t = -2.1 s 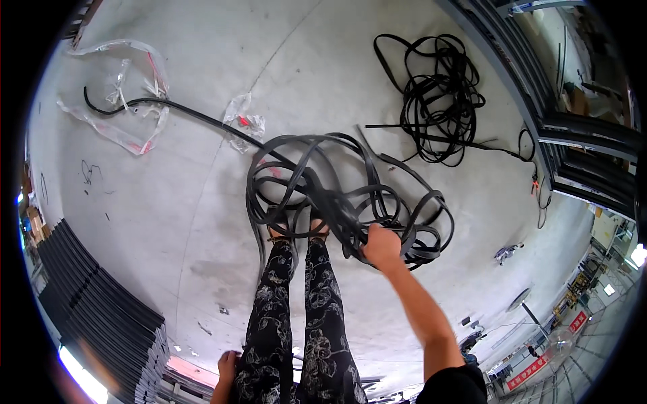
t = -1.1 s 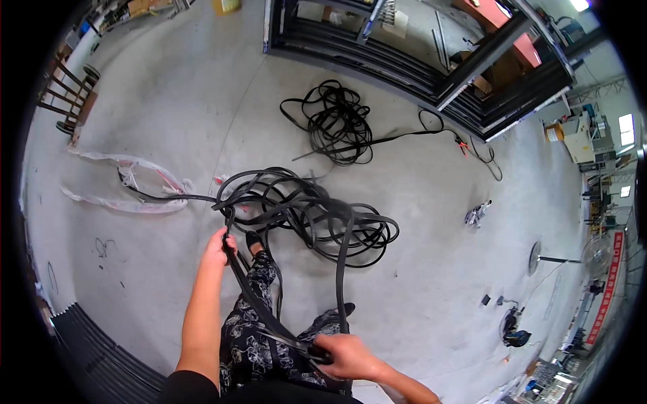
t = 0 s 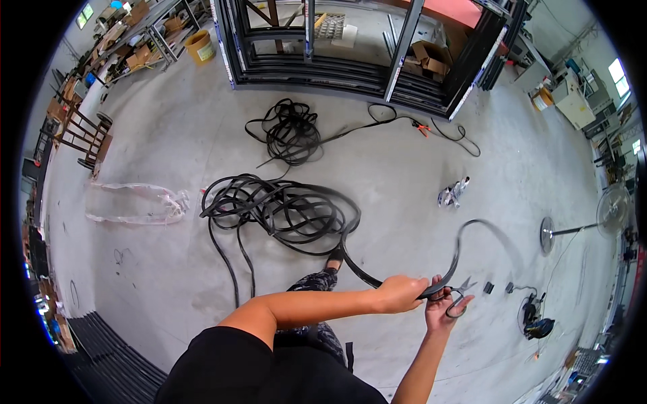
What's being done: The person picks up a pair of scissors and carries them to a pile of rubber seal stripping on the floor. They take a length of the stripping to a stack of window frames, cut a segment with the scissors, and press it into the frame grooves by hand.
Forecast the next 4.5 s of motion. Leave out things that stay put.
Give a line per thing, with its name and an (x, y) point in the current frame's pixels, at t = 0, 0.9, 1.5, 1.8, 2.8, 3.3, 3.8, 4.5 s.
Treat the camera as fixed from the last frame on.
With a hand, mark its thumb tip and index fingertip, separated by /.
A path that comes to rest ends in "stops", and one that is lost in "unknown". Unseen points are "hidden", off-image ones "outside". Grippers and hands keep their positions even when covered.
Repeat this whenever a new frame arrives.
black-handled scissors: (457, 296) (489, 218) (501, 152) (511, 145) (500, 47) (512, 53) (482, 26) (470, 34)
black rubber seal strip: (339, 242) (492, 196) (464, 92) (465, 62) (488, 38) (483, 52) (481, 35) (459, 26)
left hand: (419, 302)/(419, 289) (507, 183)/(506, 174) (443, 45)/(445, 37) (437, 6)/(440, 1) (466, 37)/(471, 48) (457, 43)/(461, 46) (488, 47)/(487, 49) (451, 15)/(448, 18)
right hand: (474, 293)/(449, 290) (497, 210)/(483, 203) (502, 147)/(502, 144) (507, 144)/(507, 137) (494, 46)/(500, 47) (506, 52)/(511, 53) (478, 20)/(475, 26) (476, 39)/(479, 36)

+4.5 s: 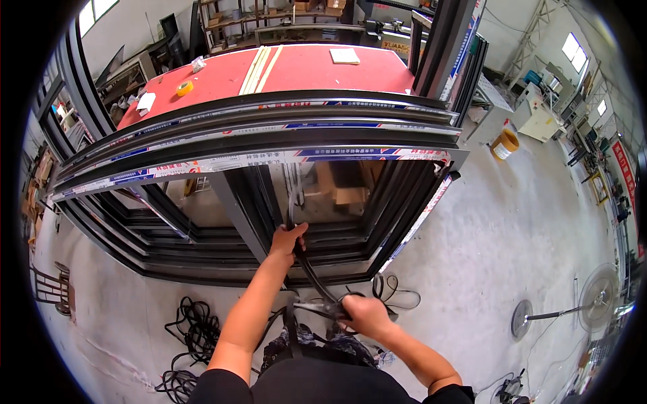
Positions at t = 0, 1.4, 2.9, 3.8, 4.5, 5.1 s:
black-handled scissors: (329, 310) (326, 280) (451, 193) (450, 187) (443, 194) (445, 194)
black rubber seal strip: (311, 275) (298, 262) (423, 201) (424, 205) (418, 211) (419, 214)
left hand: (303, 222)/(301, 228) (281, 236)/(302, 231) (424, 194)/(421, 200) (422, 188)/(421, 197) (411, 209)/(410, 212) (414, 207)/(412, 216)
right hand: (342, 317)/(349, 308) (311, 290)/(323, 284) (432, 192)/(452, 189) (435, 182)/(447, 188) (427, 193)/(443, 193) (428, 191)/(441, 195)

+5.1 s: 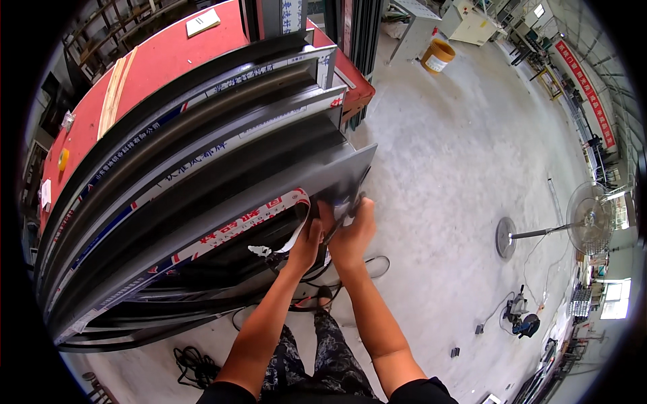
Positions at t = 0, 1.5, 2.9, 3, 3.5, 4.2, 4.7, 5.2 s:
black-handled scissors: (356, 200) (376, 188) (379, 176) (380, 175) (372, 178) (351, 220) (338, 265) (328, 287)
black rubber seal strip: (326, 237) (324, 241) (318, 231) (318, 230) (321, 215) (303, 234) (307, 264) (317, 268)
left hand: (317, 220)/(322, 229) (324, 232)/(316, 214) (328, 218)/(327, 213) (329, 219)/(327, 213) (323, 227)/(320, 209) (305, 237)/(300, 228) (313, 265)/(312, 262) (317, 259)/(319, 255)
right hand: (325, 203)/(350, 204) (333, 215)/(355, 206) (339, 192)/(360, 184) (341, 191)/(363, 183) (332, 188)/(364, 189) (327, 227)/(346, 227) (335, 267)/(342, 264) (323, 289)/(330, 287)

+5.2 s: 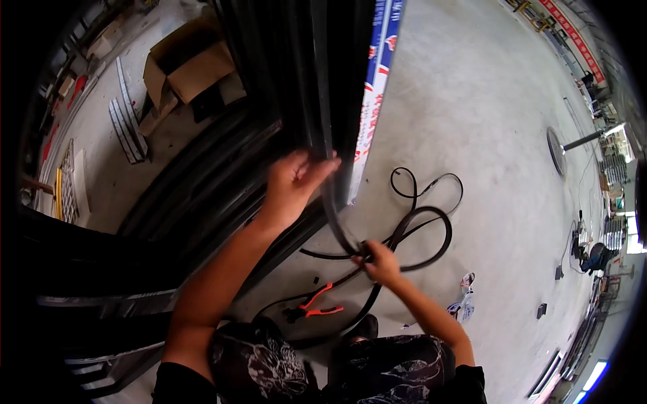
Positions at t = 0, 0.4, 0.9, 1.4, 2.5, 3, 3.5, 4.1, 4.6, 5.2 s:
black-handled scissors: (364, 252) (360, 243) (362, 224) (382, 238) (377, 250) (380, 252) (357, 272) (327, 280) stops
black rubber seal strip: (332, 207) (346, 239) (346, 234) (349, 240) (348, 240) (349, 238) (314, 256) (303, 263) stops
left hand: (324, 167)/(328, 156) (344, 236)/(345, 234) (345, 222)/(350, 219) (345, 217)/(351, 218) (342, 217)/(354, 222) (341, 213)/(351, 220) (305, 262)/(315, 270) (291, 272)/(302, 282) (295, 278)/(305, 285) (298, 279)/(307, 284)
right hand: (355, 258)/(367, 250) (344, 250)/(355, 251) (346, 233)/(357, 232) (367, 241)/(373, 245) (365, 258)/(370, 258) (367, 259)/(373, 260) (355, 287)/(369, 277) (323, 293)/(341, 283) (324, 293)/(346, 283) (329, 294)/(348, 284)

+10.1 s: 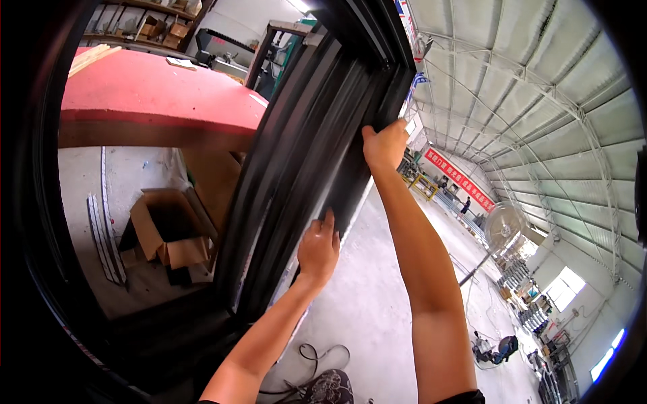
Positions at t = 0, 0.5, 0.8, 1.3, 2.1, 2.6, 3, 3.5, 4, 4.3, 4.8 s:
black rubber seal strip: (349, 182) (346, 191) (347, 193) (352, 194) (350, 191) (347, 185) (348, 182) (347, 189) (349, 168) (321, 129) (348, 172)
left hand: (334, 233)/(328, 213) (335, 232)/(329, 219) (336, 234)/(328, 220) (338, 234)/(330, 220) (335, 235)/(327, 223) (334, 232)/(326, 219) (335, 234)/(327, 220) (329, 236)/(320, 219) (348, 176)/(334, 172) (342, 133)/(340, 155) (348, 172)/(348, 192)
right hand: (368, 129)/(398, 125) (362, 139)/(387, 135) (365, 140)/(388, 131) (373, 143)/(385, 137) (377, 132)/(389, 139) (380, 122)/(393, 133) (370, 113)/(399, 119) (382, 124)/(402, 121) (379, 123)/(401, 118) (380, 125)/(404, 120) (377, 126)/(396, 117)

